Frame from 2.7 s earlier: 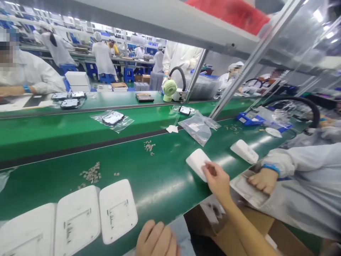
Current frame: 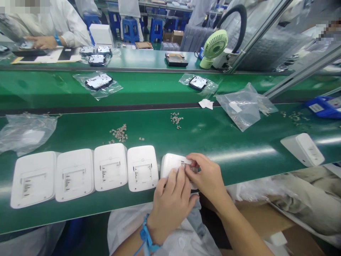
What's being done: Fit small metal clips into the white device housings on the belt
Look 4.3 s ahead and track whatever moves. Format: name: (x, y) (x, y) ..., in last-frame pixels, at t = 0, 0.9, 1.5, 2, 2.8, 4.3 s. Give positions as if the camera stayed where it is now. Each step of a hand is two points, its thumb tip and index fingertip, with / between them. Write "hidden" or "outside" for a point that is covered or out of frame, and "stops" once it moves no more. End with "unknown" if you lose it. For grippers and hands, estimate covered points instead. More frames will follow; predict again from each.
white device housing: (176, 169) (169, 159) (172, 159) stops
small metal clip: hidden hidden (185, 123) (180, 144) (188, 127) hidden
left hand: (195, 192)/(188, 175) (186, 186)/(176, 171) (185, 187)/(177, 172) (177, 148)/(182, 144) (160, 140)/(164, 137) (180, 126)/(178, 120)
right hand: (190, 163)/(187, 159) (180, 128)/(177, 129) (185, 122)/(185, 124) (182, 144)/(181, 139) (189, 126)/(192, 123) (185, 123)/(183, 125)

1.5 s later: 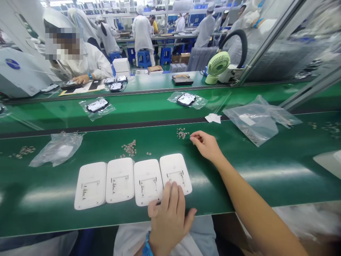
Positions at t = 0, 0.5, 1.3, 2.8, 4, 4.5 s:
small metal clip: (191, 138) (182, 159) (191, 142) hidden hidden hidden
small tangled metal clips: hidden hidden hidden (187, 139) (199, 133) (200, 135)
left hand: (191, 206)/(183, 188) (180, 164)/(185, 159) (164, 155)/(167, 153) (187, 140)/(184, 135) (199, 133)/(197, 134) (195, 135)/(197, 130)
right hand: (190, 137)/(191, 138) (184, 160)/(183, 154) (192, 142)/(195, 139) (192, 138)/(189, 139) (202, 133)/(203, 132) (201, 138)/(203, 132)

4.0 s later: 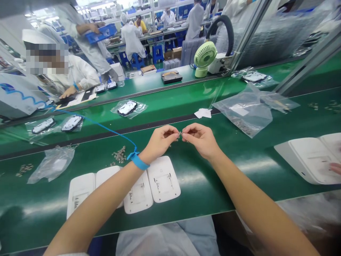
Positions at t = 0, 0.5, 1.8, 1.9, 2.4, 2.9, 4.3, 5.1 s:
small tangled metal clips: (180, 134) (180, 137) (176, 138) (177, 135) (179, 135) (180, 136) (182, 140) (176, 144)
left hand: (180, 134)/(180, 136) (177, 137)/(178, 132) (176, 139)/(174, 136) (175, 136)/(174, 136) (177, 138)/(178, 140) (180, 135)/(177, 136) (181, 141)/(178, 141) (176, 147)/(176, 151)
right hand: (182, 135)/(185, 133) (180, 140)/(185, 133) (178, 138)/(178, 141) (179, 135)/(179, 138) (180, 136)/(183, 137) (181, 138)/(187, 137) (182, 138)/(183, 135) (179, 146)/(178, 150)

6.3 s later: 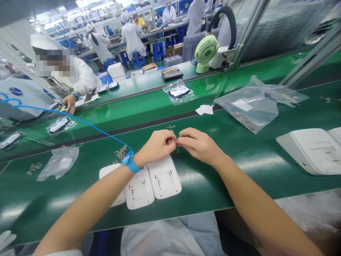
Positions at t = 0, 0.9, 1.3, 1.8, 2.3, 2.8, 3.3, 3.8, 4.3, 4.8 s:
left hand: (174, 142)/(175, 145) (174, 141)/(173, 150) (178, 142)/(177, 149) (177, 138)/(175, 148) (176, 146)/(174, 156) (176, 139)/(173, 148) (175, 149)/(172, 159) (178, 139)/(174, 147) (176, 148)/(179, 148) (176, 146)/(182, 136)
right hand: (181, 142)/(177, 146) (180, 143)/(174, 145) (180, 134)/(180, 144) (181, 142)/(175, 143) (177, 143)/(181, 144) (181, 143)/(175, 144) (175, 144)/(178, 151) (183, 140)/(178, 141) (178, 142)/(176, 144) (177, 147)/(176, 145)

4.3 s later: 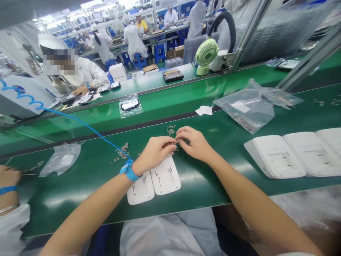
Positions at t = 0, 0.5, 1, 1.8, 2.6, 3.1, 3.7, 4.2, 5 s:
white device housing: (275, 156) (275, 156) (275, 156) (275, 156) (275, 156) (275, 156) (275, 156) (275, 156) (188, 190)
small metal clip: hidden hidden hidden hidden hidden hidden (187, 126) (228, 142) (200, 188)
left hand: (177, 146)/(179, 147) (177, 144)/(183, 135) (175, 155)/(180, 149) (174, 147)/(176, 143) (178, 146)/(177, 138) (176, 143)/(174, 140) (178, 147)/(176, 141) (134, 190)/(123, 186) (199, 216)/(193, 192)
right hand: (178, 141)/(176, 142) (178, 145)/(177, 143) (176, 151)/(176, 152) (176, 140)/(177, 146) (180, 140)/(178, 142) (185, 141)/(178, 145) (192, 126)/(188, 127) (231, 143)/(231, 144) (208, 194)/(201, 192)

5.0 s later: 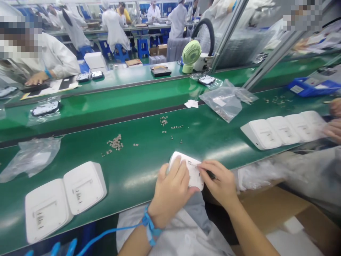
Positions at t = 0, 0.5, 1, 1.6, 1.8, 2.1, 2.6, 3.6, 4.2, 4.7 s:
white device housing: (185, 171) (180, 174) (180, 173) (180, 173) (181, 173) (182, 174) (147, 189) (118, 182) stops
white device housing: (262, 134) (262, 134) (262, 134) (262, 134) (262, 134) (262, 134) (262, 134) (262, 134) (254, 133) (185, 166)
small metal clip: (196, 166) (185, 167) (184, 167) (184, 165) (185, 165) (185, 165) hidden hidden hidden hidden
left hand: (197, 188)/(191, 171) (191, 189)/(186, 175) (191, 184)/(186, 169) (188, 185)/(187, 173) (185, 186)/(187, 175) (184, 187)/(188, 175) (138, 198)/(147, 180) (183, 195)/(177, 188) (188, 174)/(189, 171) (190, 180)/(184, 164)
right hand: (203, 170)/(198, 169) (191, 169)/(184, 170) (191, 171)/(188, 167) (192, 172)/(187, 168) (193, 167)/(189, 161) (191, 165)/(187, 162) (184, 154)/(181, 152) (203, 144)/(200, 142) (261, 137)/(259, 135) (203, 165)/(201, 163)

